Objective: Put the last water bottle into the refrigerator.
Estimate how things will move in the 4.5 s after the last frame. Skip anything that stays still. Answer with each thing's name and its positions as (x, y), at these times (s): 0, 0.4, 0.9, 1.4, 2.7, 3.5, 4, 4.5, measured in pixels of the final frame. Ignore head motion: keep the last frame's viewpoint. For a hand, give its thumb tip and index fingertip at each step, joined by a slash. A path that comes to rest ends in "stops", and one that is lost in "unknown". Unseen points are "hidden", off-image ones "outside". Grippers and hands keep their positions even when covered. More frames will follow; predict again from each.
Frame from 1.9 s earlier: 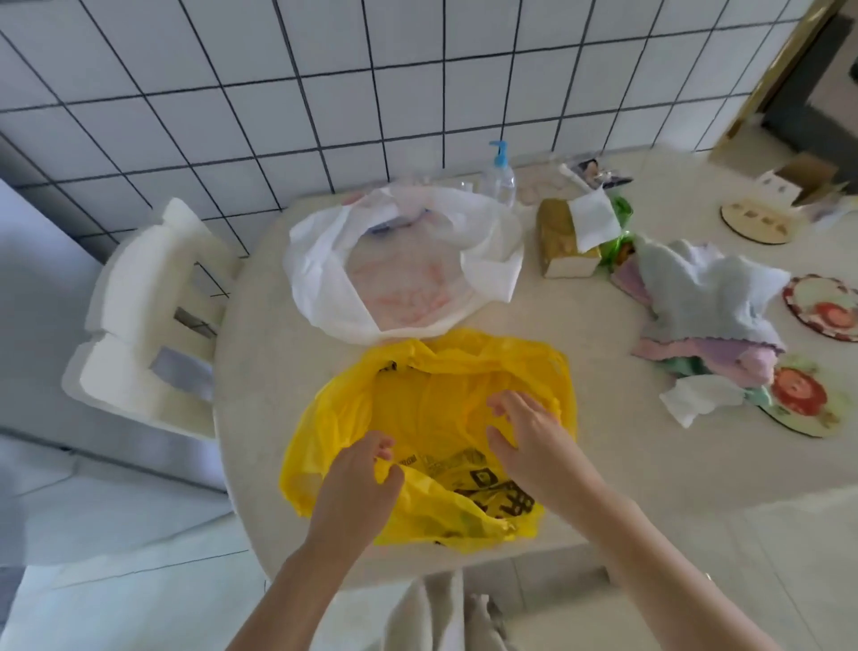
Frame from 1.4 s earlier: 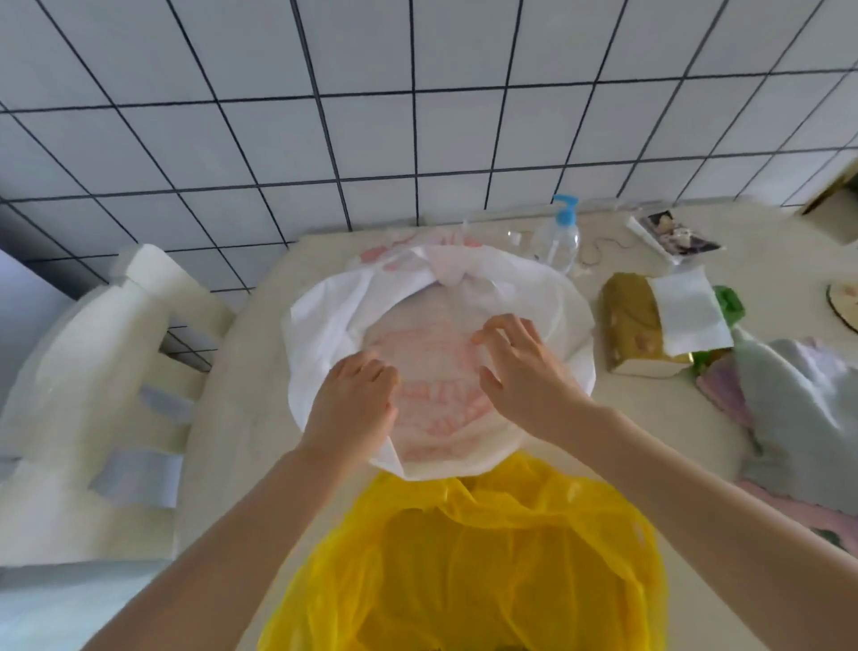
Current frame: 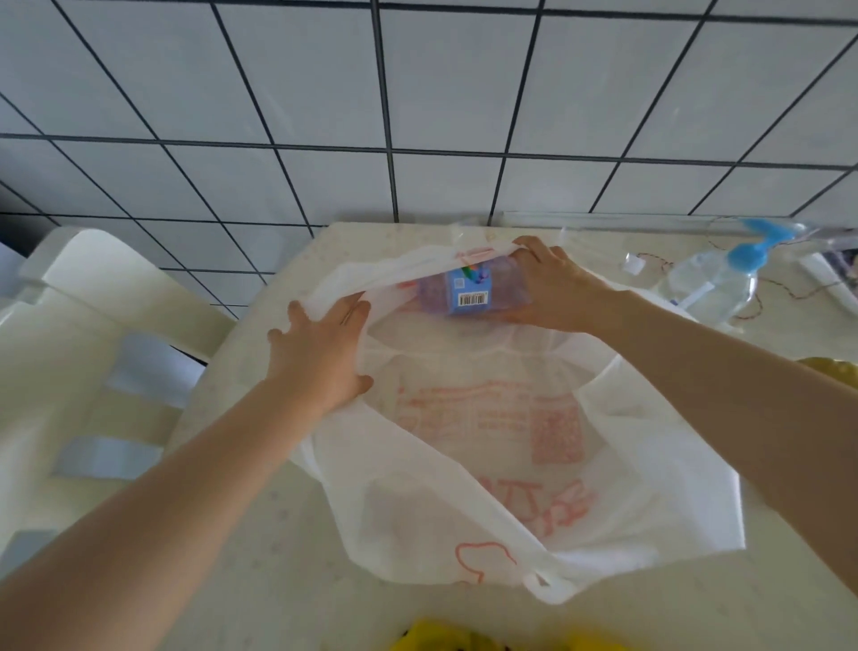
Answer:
blue-capped water bottle with blue label: (469, 289) (459, 317) (487, 360) (477, 367) (518, 419) hidden hidden hidden
white-capped clear water bottle with white label: hidden hidden (375, 461) (375, 461) (435, 475) outside hidden hidden
white plastic bag with red print: (503, 423) (507, 456) (503, 441) (496, 445) (507, 475) stops
left hand: (374, 377)/(364, 298) (392, 414)/(369, 315) (342, 416)/(338, 386) (347, 435)/(398, 418) (474, 533)/(435, 472) unknown
right hand: (489, 315)/(512, 261) (501, 361)/(511, 321) (549, 400)/(550, 366) (527, 407)/(540, 383) (493, 474)/(523, 387) unknown

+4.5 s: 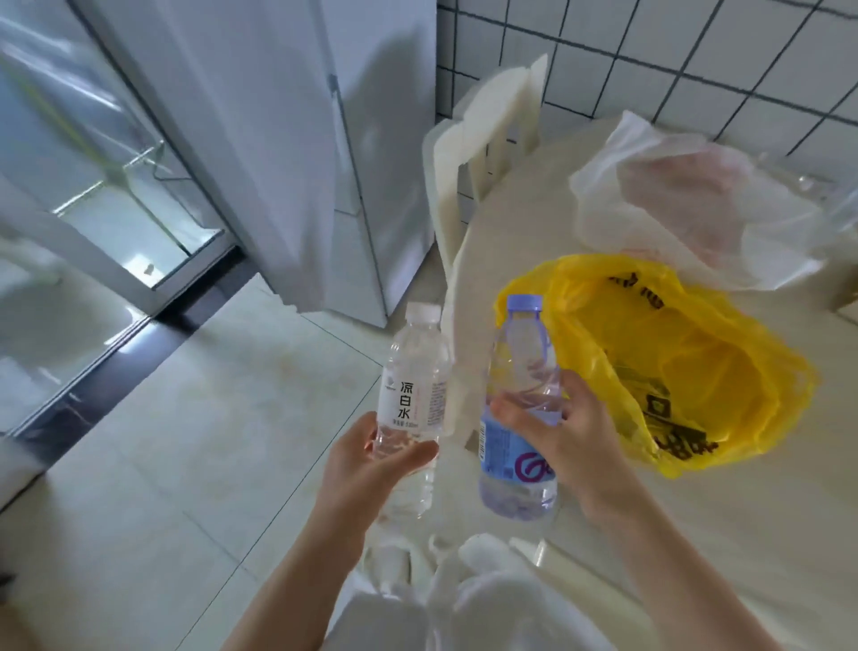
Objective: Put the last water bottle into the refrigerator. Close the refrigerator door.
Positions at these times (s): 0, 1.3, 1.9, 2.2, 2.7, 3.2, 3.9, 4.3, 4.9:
blue-capped water bottle with blue label: (520, 409) (22, 302) (81, 155) (99, 79) outside outside outside outside outside
white-capped clear water bottle with white label: (412, 409) outside (16, 173) (39, 77) outside outside outside stops
left hand: (438, 454)/(420, 426) outside (23, 176)/(25, 173) (40, 82)/(45, 78) outside outside outside outside outside
right hand: (490, 409)/(517, 378) outside/(24, 281) (37, 148)/(89, 137) (56, 65)/(110, 63) outside outside outside outside outside

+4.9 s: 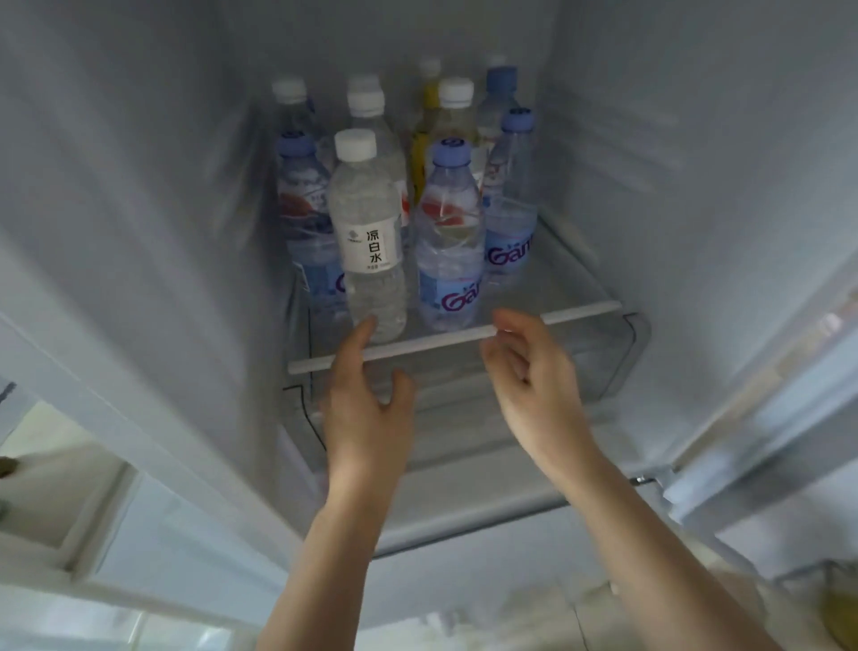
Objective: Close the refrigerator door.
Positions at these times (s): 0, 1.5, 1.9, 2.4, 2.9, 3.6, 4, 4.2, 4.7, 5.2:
white refrigerator door: (791, 490) (791, 490) (791, 490) (851, 384) (843, 383) (755, 456) (674, 421) (606, 370) (473, 304) (456, 268)
left hand: (394, 373)/(375, 320) outside outside unknown
right hand: (483, 339)/(493, 315) outside unknown

